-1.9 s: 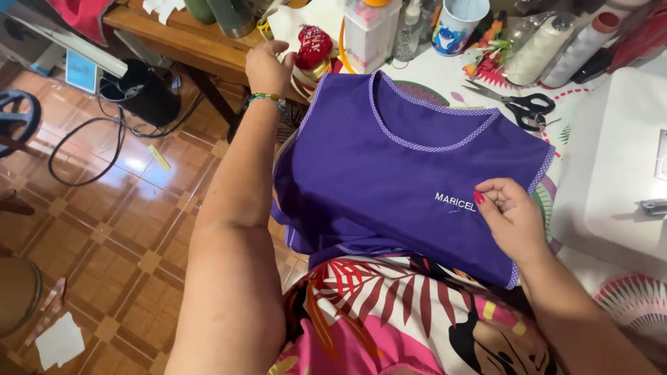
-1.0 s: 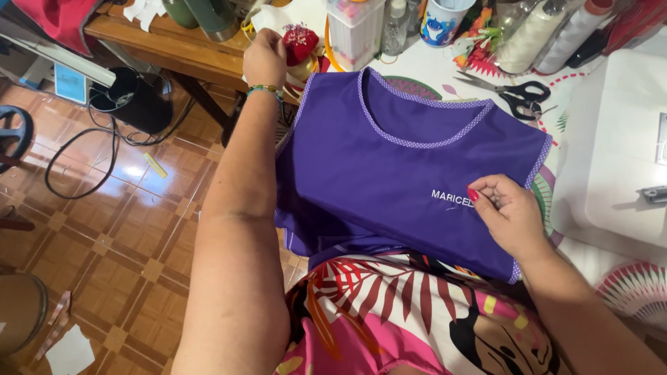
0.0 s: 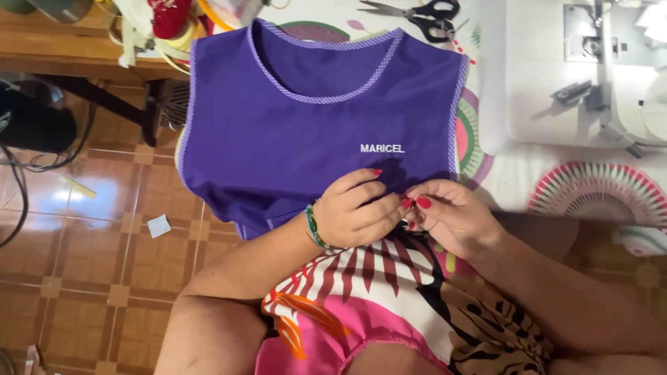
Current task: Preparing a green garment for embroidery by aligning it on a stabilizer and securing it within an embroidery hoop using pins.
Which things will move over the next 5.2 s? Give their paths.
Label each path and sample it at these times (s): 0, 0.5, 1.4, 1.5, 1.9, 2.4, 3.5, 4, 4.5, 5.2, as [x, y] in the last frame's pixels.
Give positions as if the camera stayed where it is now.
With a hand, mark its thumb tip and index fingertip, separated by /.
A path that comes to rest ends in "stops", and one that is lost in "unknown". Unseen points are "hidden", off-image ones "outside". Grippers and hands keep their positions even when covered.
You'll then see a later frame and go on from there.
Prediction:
purple garment with dotted trim: [318, 135] [318, 135] [315, 135] [315, 135] [311, 136] [303, 135] [306, 136] [307, 133] [304, 133] [300, 134]
small sewing pin: [404, 203] hidden hidden hidden hidden hidden hidden hidden hidden [412, 136]
left hand: [403, 208]/[399, 215] [414, 200]/[409, 153] [412, 206]/[410, 157] [413, 206]/[408, 154] [408, 204]/[403, 151] [403, 204]/[386, 163] [385, 163]/[388, 163] [389, 154]/[396, 154] [398, 155]/[385, 164] [391, 158]/[389, 159]
right hand: [421, 202]/[413, 197] [473, 191]/[467, 182] [442, 70]/[446, 76] [449, 74]/[450, 83] [384, 61]/[380, 62] [360, 86]/[363, 86] [403, 105]/[398, 103] [437, 140]/[425, 143] [429, 140]/[425, 144] [415, 142]/[410, 141]

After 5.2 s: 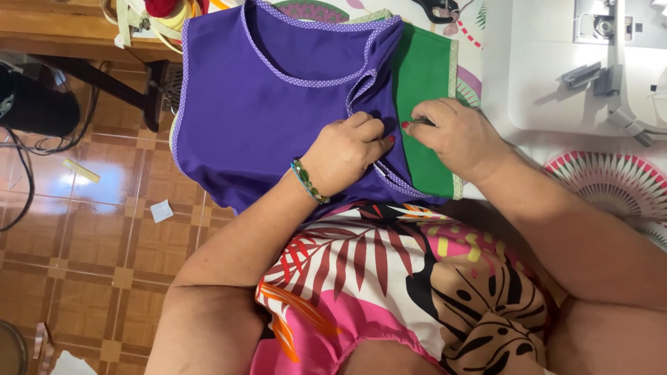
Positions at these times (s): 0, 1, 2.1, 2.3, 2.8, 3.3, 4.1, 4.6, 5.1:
left hand: [389, 143]/[387, 144] [387, 143]/[387, 145] [387, 143]/[387, 145] [387, 142]/[385, 145] [389, 145]/[394, 145] [390, 144]/[397, 150] [382, 158]/[380, 159] [383, 139]/[380, 140] [393, 139]/[395, 129]

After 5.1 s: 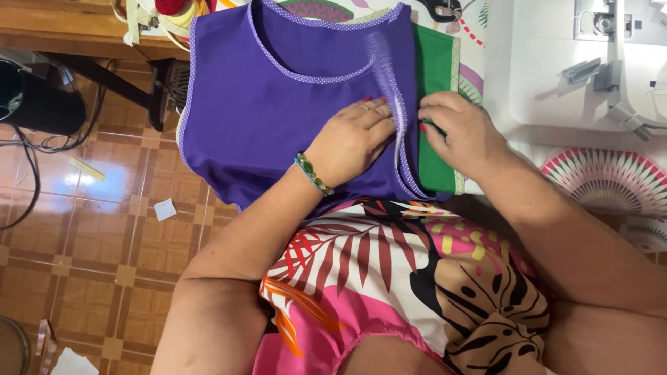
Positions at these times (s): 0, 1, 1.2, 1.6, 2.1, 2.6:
purple garment with dotted trim: [302, 112] [307, 115] [306, 117] [289, 119] [284, 122] [202, 148]
left hand: [395, 134]/[397, 124] [400, 162]/[403, 126] [399, 162]/[400, 139] [347, 108]/[361, 103] [347, 119]/[362, 95] [204, 161]/[194, 159]
right hand: [425, 124]/[417, 116] [434, 154]/[436, 143] [435, 157]/[436, 144] [382, 182]/[371, 170] [415, 164]/[409, 131] [411, 167]/[408, 130]

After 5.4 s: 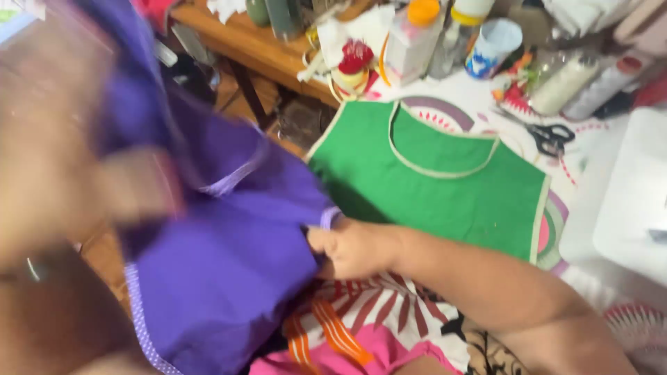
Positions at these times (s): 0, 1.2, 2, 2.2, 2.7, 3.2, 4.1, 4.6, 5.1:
purple garment with dotted trim: [214, 229] [325, 30] [356, 65] stops
left hand: [187, 285]/[197, 127] [321, 6]/[307, 6] [403, 209]/[419, 172] [418, 219]/[426, 176] [426, 201]/[437, 164] [428, 199]/[438, 163] [433, 217]/[434, 199] [456, 249]/[460, 235] [483, 267]/[474, 238]
right hand: [290, 273]/[275, 265] [484, 235]/[483, 218] [507, 230]/[502, 218] [526, 210]/[529, 193] [529, 321]/[525, 320] [513, 319]/[514, 305] [519, 322]/[518, 333] [470, 302]/[460, 281] outside

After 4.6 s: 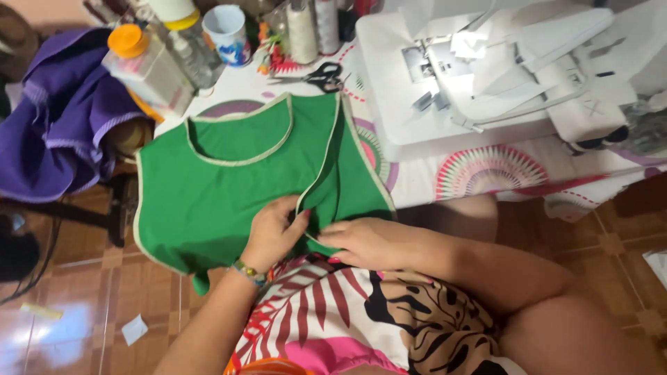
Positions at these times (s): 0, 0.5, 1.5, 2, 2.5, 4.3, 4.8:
white stabilizer sheets: [521, 57] [525, 65] [517, 54] [598, 66] hidden [426, 361] [426, 361]
white embroidery hoop: [495, 83] [495, 83] [495, 83] [495, 83] [495, 83] [531, 68] [504, 116]
left hand: [311, 215]/[308, 201] [331, 215]/[316, 196] [327, 215]/[318, 198] [324, 215]/[318, 197] [323, 217]/[314, 196] [310, 214]/[308, 207] [309, 213]/[310, 213]
right hand: [337, 251]/[322, 240] [494, 84]/[523, 22] [542, 53]/[529, 20] [634, 72]/[638, 78] unknown

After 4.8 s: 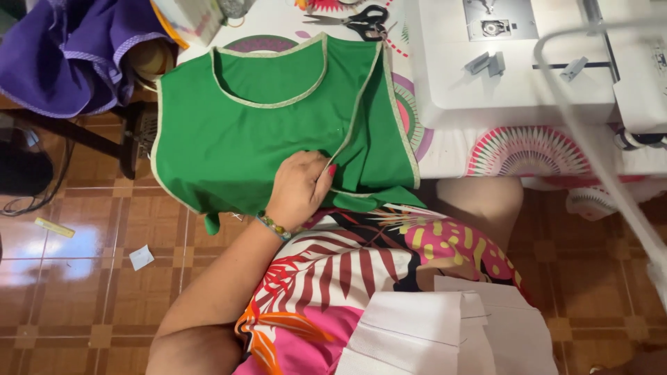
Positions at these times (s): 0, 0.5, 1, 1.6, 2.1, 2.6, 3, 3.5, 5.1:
green garment with cream trim: [283, 130] [270, 133] [259, 138] [262, 134] [266, 130] [253, 125] [256, 131] [253, 135] [280, 145]
white embroidery hoop: [568, 88] [442, 292] [309, 226] [333, 210] [324, 153] [331, 136] [337, 140] [331, 139] [327, 117]
left hand: [333, 169]/[332, 169] [296, 124]/[298, 134] [273, 111]/[278, 115] [251, 104]/[255, 100] [252, 114]/[261, 111] [341, 125]/[347, 128] [342, 155]/[335, 160] [262, 208]/[257, 199] [259, 82]/[272, 66]

